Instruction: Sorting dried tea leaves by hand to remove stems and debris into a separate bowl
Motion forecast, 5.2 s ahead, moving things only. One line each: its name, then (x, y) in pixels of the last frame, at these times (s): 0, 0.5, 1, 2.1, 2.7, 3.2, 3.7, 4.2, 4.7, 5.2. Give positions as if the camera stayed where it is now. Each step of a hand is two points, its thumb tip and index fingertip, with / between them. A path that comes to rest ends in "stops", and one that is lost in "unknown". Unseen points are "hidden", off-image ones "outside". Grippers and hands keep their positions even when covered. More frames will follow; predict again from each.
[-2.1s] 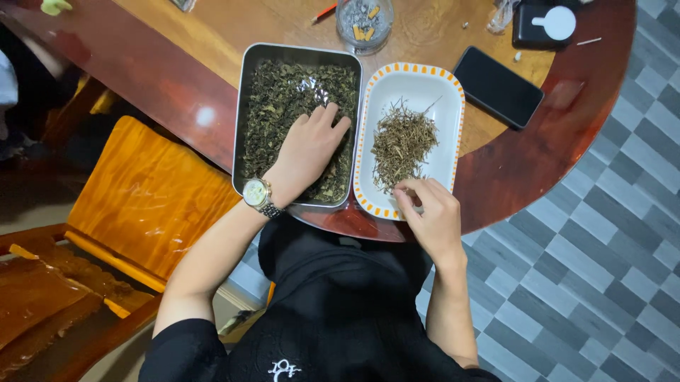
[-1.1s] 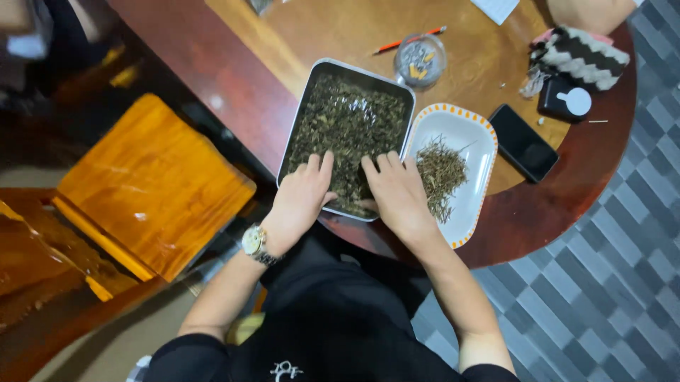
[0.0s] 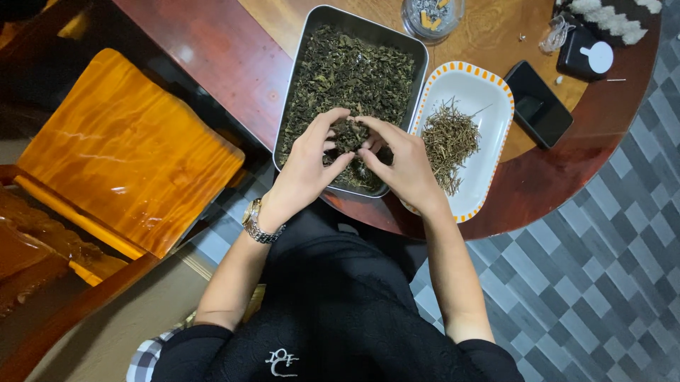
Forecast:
pile of dried green tea leaves: (348, 125) (347, 129) (350, 129) (353, 113) (358, 124) (365, 128) (357, 121) (356, 117) (345, 103) (354, 114)
left hand: (351, 154)/(350, 109) (347, 146)/(353, 116) (353, 144)/(357, 119) (357, 144)/(363, 133) (365, 152)/(375, 144) (363, 163)/(373, 152) (362, 162)/(357, 156) (373, 162)/(371, 153) (373, 148)/(380, 142) (378, 155)/(371, 154)
right hand: (362, 149)/(357, 116) (366, 146)/(364, 135) (366, 140)/(366, 130) (365, 139)/(369, 137) (376, 149)/(379, 152) (391, 166)/(392, 167) (480, 166)/(471, 177) (466, 164)/(464, 174) stops

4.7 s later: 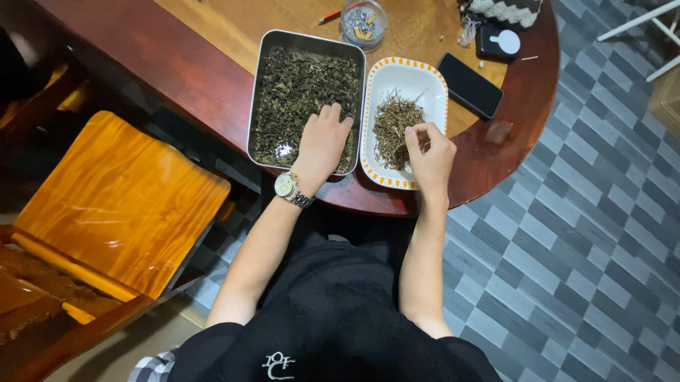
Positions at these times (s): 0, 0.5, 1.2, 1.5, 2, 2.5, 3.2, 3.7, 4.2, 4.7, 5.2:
pile of dried green tea leaves: (306, 101) (311, 99) (316, 101) (328, 111) (325, 119) (332, 121) (312, 110) stops
left hand: (338, 137)/(343, 130) (339, 132)/(333, 132) (329, 127)/(322, 130) (331, 99)/(323, 106) (326, 81)/(332, 84) (332, 98)/(331, 99) (334, 139)/(331, 139) (318, 144)/(308, 138) (308, 139)/(305, 138) (313, 144)/(307, 140) (315, 148)/(305, 145)
right hand: (409, 128)/(410, 136) (410, 127)/(411, 134) (409, 131)/(410, 136) (407, 131)/(409, 135) (411, 134)/(411, 139) (406, 135)/(409, 137) (338, 136)/(341, 136) (389, 132)/(391, 137) (378, 137)/(378, 139) (344, 143)/(348, 136) (324, 153)/(313, 102)

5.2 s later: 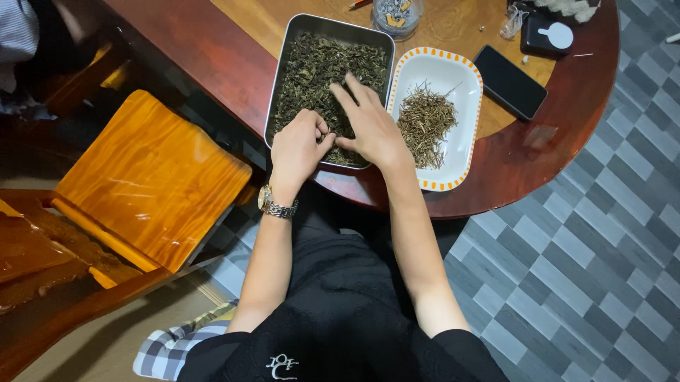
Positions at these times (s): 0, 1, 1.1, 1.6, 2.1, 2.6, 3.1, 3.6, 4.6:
pile of dried green tea leaves: (327, 95) (329, 95) (329, 95) (327, 102) (324, 105) (328, 113) stops
left hand: (333, 137)/(323, 133) (335, 131)/(323, 105) (335, 131)/(323, 105) (332, 125)/(311, 93) (331, 131)/(309, 87) (329, 129)/(322, 102) (335, 136)/(325, 95) (334, 132)/(327, 97) (336, 131)/(331, 103)
right hand: (341, 142)/(333, 88) (350, 133)/(345, 46) (349, 130)/(340, 44) (342, 120)/(324, 80) (332, 116)/(315, 86) (339, 97)/(329, 98) (348, 105)/(346, 98) (330, 123)/(335, 115) (343, 121)/(346, 117)

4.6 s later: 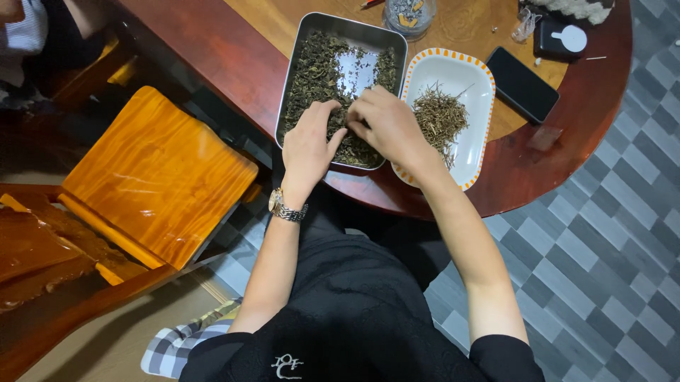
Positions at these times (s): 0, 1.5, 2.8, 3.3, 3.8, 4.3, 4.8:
left hand: (345, 133)/(340, 106) (333, 126)/(325, 105) (334, 119)/(326, 109) (333, 120)/(328, 110) (334, 121)/(328, 111) stops
right hand: (352, 124)/(355, 120) (338, 112)/(329, 98) (344, 97)/(327, 98) (354, 111)/(361, 113) (353, 117)/(359, 115) (353, 112)/(354, 109) (351, 110)/(353, 110)

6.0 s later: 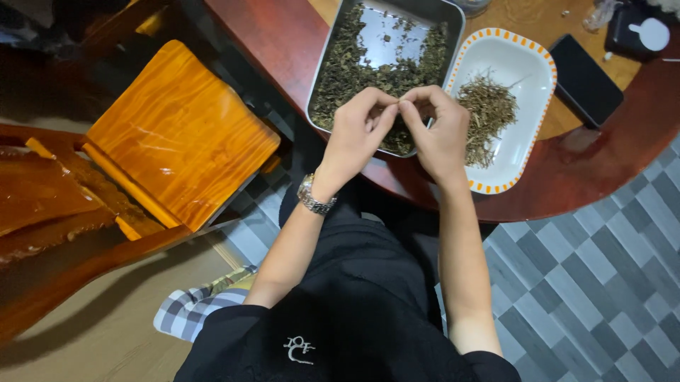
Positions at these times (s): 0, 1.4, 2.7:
pile of dried green tea leaves: (367, 81) (398, 90) (399, 89)
left hand: (396, 108)/(399, 104) (385, 114)/(384, 100) (398, 105)/(388, 100)
right hand: (402, 99)/(402, 99) (484, 131)/(478, 132) (453, 139)/(447, 145)

